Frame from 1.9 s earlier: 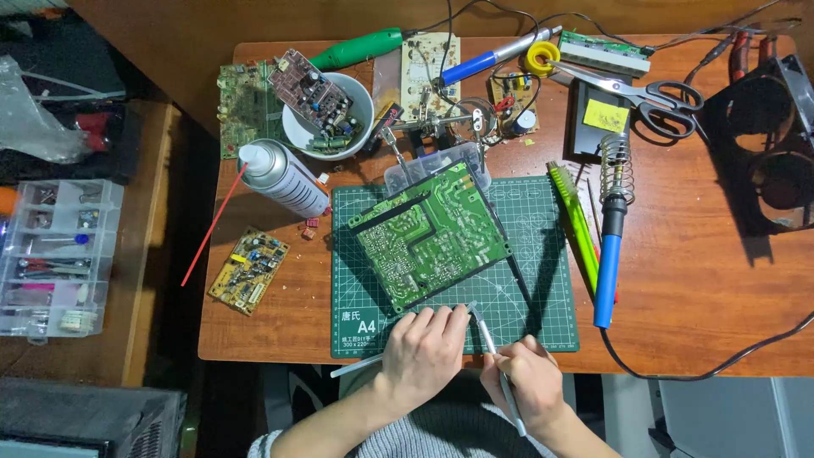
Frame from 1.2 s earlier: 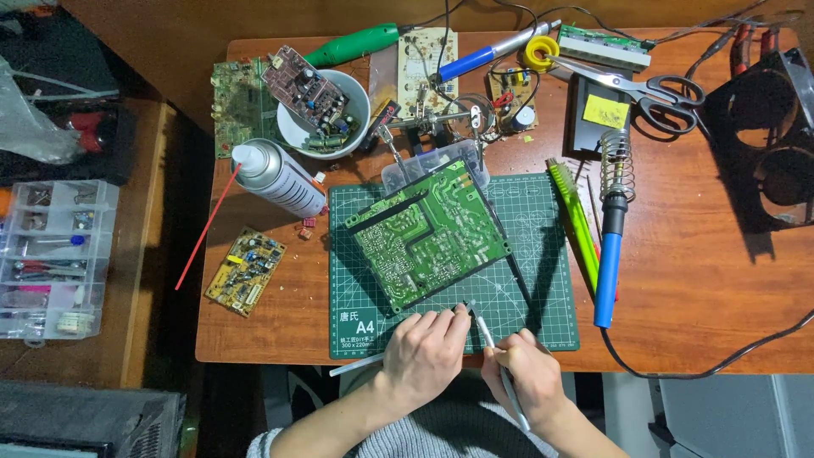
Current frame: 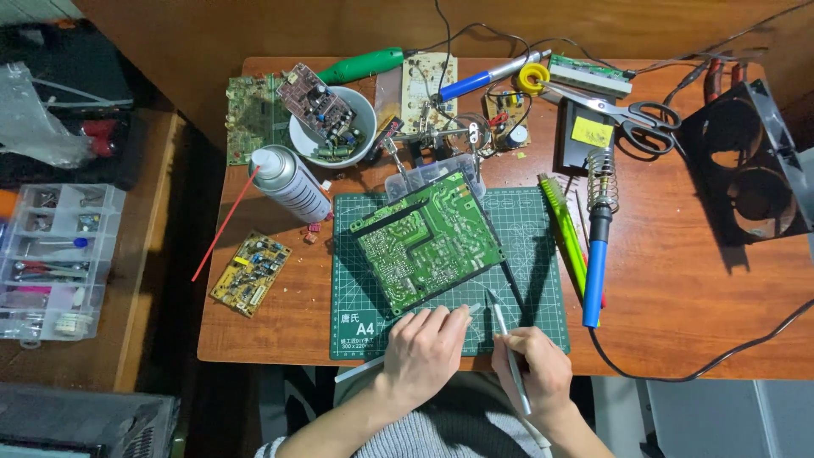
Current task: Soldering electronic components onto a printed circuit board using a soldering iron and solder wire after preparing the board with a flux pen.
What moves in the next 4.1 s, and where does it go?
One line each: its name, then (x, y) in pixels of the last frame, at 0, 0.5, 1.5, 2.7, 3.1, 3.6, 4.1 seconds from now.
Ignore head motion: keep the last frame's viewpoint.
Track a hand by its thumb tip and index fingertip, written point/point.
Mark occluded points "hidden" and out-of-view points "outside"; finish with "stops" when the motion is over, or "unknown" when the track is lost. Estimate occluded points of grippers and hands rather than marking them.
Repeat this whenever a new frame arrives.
silver craft knife: (509, 351) (505, 353) (515, 366) (500, 369) (497, 366) (493, 355) (492, 359)
left hand: (469, 320)/(466, 310) (467, 308)/(469, 305) (465, 317)/(456, 305) (458, 320)/(456, 316) (453, 322)/(458, 314) (455, 320)/(457, 318) (454, 322)/(450, 316)
right hand: (497, 339)/(508, 349) (493, 345)/(498, 349) (504, 351)/(515, 373) (489, 352)/(501, 374) (483, 349)/(496, 369) (483, 337)/(496, 356) (479, 348)/(490, 351)

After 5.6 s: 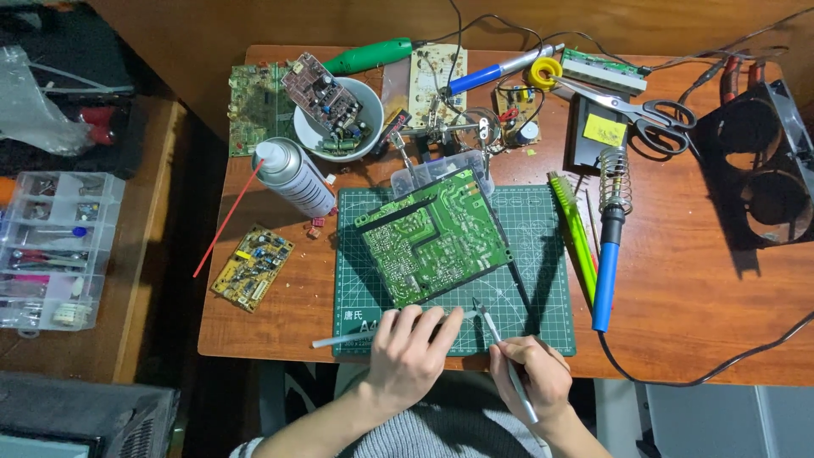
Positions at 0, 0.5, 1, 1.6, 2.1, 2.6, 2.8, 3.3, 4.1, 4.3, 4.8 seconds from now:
silver craft knife: (507, 363) (513, 367) (521, 371) (522, 364) (516, 363) (510, 365) (510, 365) (516, 367) (534, 361) stops
translucent hot glue stick: (369, 333) (370, 354) (368, 359) (366, 355) (365, 356) (365, 354) (365, 353) (365, 357) (377, 349) stops
left hand: (449, 314)/(457, 309) (452, 312)/(465, 304) (454, 310)/(459, 302) (448, 310)/(458, 301) (449, 313)/(458, 302) (451, 313)/(456, 303) (451, 313)/(456, 303) (454, 311)/(455, 303) (465, 305)/(469, 297) stops
right hand: (495, 347)/(504, 359) (500, 351)/(509, 365) (508, 352)/(519, 371) (509, 346)/(519, 369) (508, 347)/(521, 376) (504, 344)/(514, 375) (503, 344)/(516, 377) (512, 345)/(524, 378) (532, 344)/(538, 367) (531, 342)/(536, 364) (529, 338)/(534, 359)

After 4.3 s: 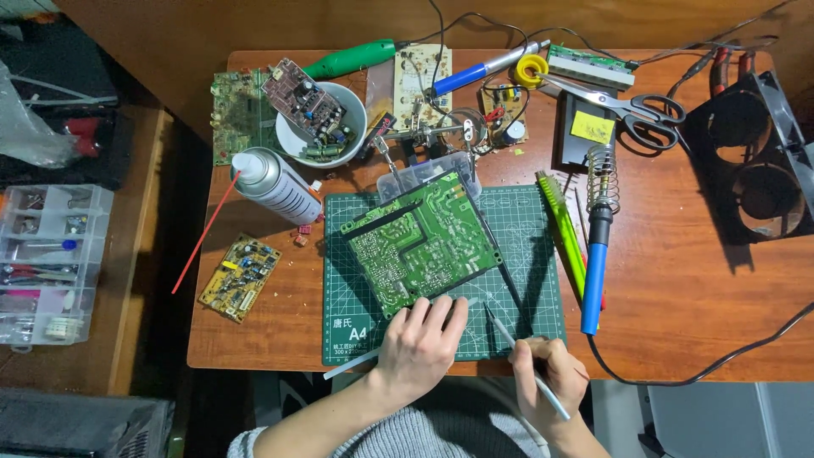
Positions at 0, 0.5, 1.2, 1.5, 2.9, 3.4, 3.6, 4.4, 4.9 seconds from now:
right hand: (522, 344)/(528, 367) (520, 340)/(526, 362) (516, 339)/(529, 367) (517, 341)/(523, 366) (529, 341)/(527, 348) (513, 342)/(514, 351) (515, 343)/(516, 351) (529, 334)/(545, 360) (522, 335)/(538, 355)

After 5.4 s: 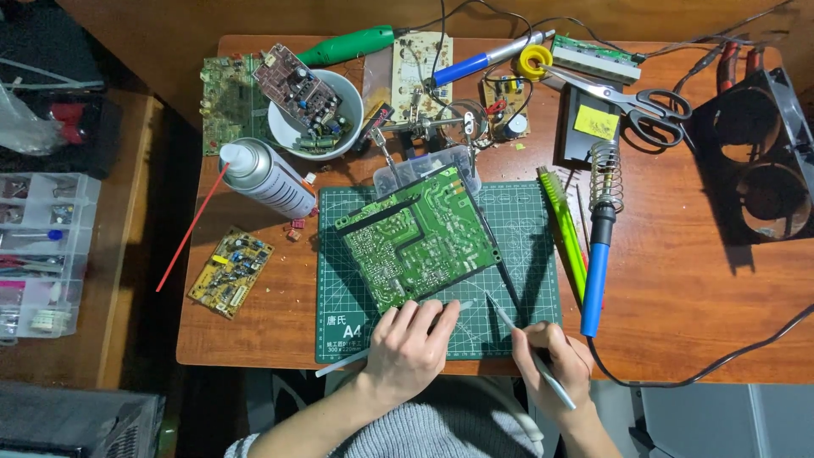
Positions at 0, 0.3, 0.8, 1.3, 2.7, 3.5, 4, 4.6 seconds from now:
silver craft knife: (530, 351) (529, 354) (531, 357) (540, 362) (534, 359) (534, 364) (536, 367) (542, 367)
translucent hot glue stick: (360, 355) (361, 354) (363, 353) (364, 353) (387, 353) (375, 343) (377, 352) (309, 342)
left hand: (446, 309)/(454, 301) (447, 310)/(455, 300) (446, 309)/(459, 303) (443, 311)/(458, 302) (472, 305)/(474, 303) (458, 306)/(474, 297) (466, 311)/(474, 303) (362, 304)/(357, 294)
right hand: (516, 331)/(532, 357) (517, 332)/(531, 357) (521, 333)/(528, 354) (532, 342)/(543, 366) (527, 336)/(531, 359) (527, 343)/(532, 362) (530, 344)/(537, 365) (535, 345)/(539, 371)

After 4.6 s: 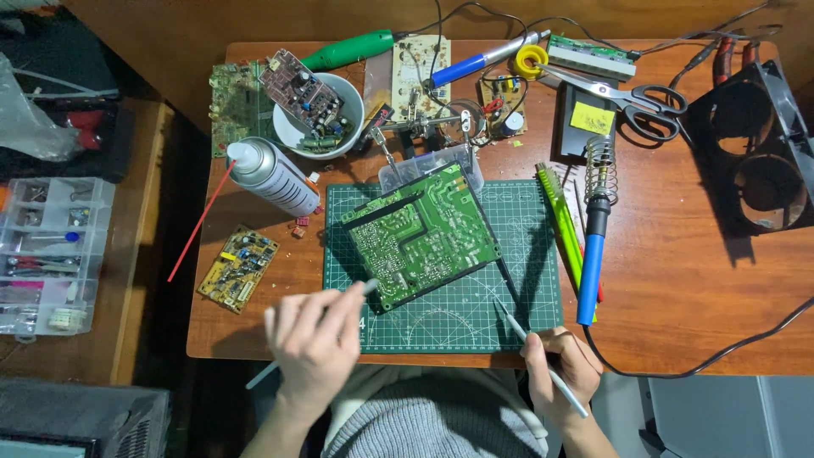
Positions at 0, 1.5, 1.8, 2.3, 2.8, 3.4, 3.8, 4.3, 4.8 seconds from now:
silver craft knife: (541, 358) (536, 355) (535, 353) (546, 356) (537, 330) (521, 326) (504, 330) stops
translucent hot glue stick: (313, 335) (303, 308) stops
left hand: (364, 297)/(359, 287) (429, 323)/(431, 316) (439, 329)/(438, 322) (426, 326)/(438, 318) (441, 323)/(438, 317) stops
right hand: (533, 335)/(538, 361) (528, 331)/(534, 353) (527, 330)/(531, 348) (539, 334)/(541, 341) (522, 307)/(523, 318) (513, 308)/(504, 319) (488, 318)/(489, 319) stops

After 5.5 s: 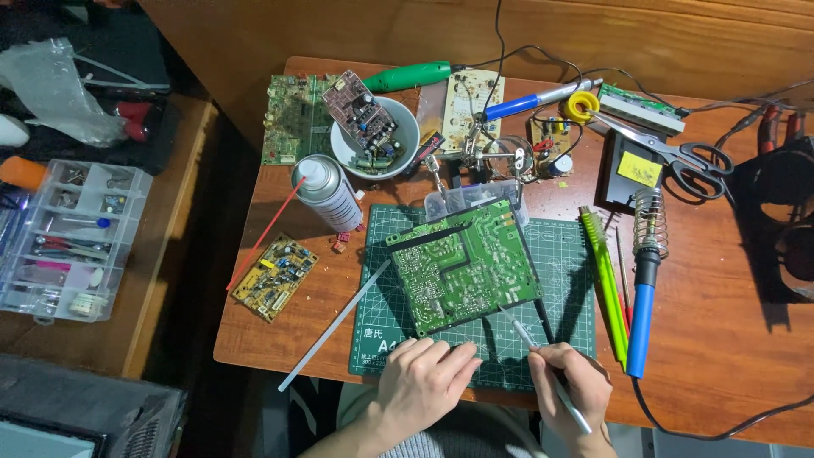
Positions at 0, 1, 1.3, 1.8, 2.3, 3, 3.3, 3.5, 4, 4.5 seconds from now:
silver craft knife: (546, 371) (545, 372) (546, 371) (546, 370) (548, 371) (549, 369) (548, 368) (551, 370) (574, 346) (579, 312)
right hand: (533, 357)/(534, 364) (534, 357)/(541, 370) (535, 356)/(541, 371) (534, 357)/(541, 371) (537, 355)/(541, 369) (539, 356)/(540, 363) (536, 355)/(540, 364) (535, 355)/(538, 358) (557, 354)/(559, 342) (561, 333)/(567, 297)

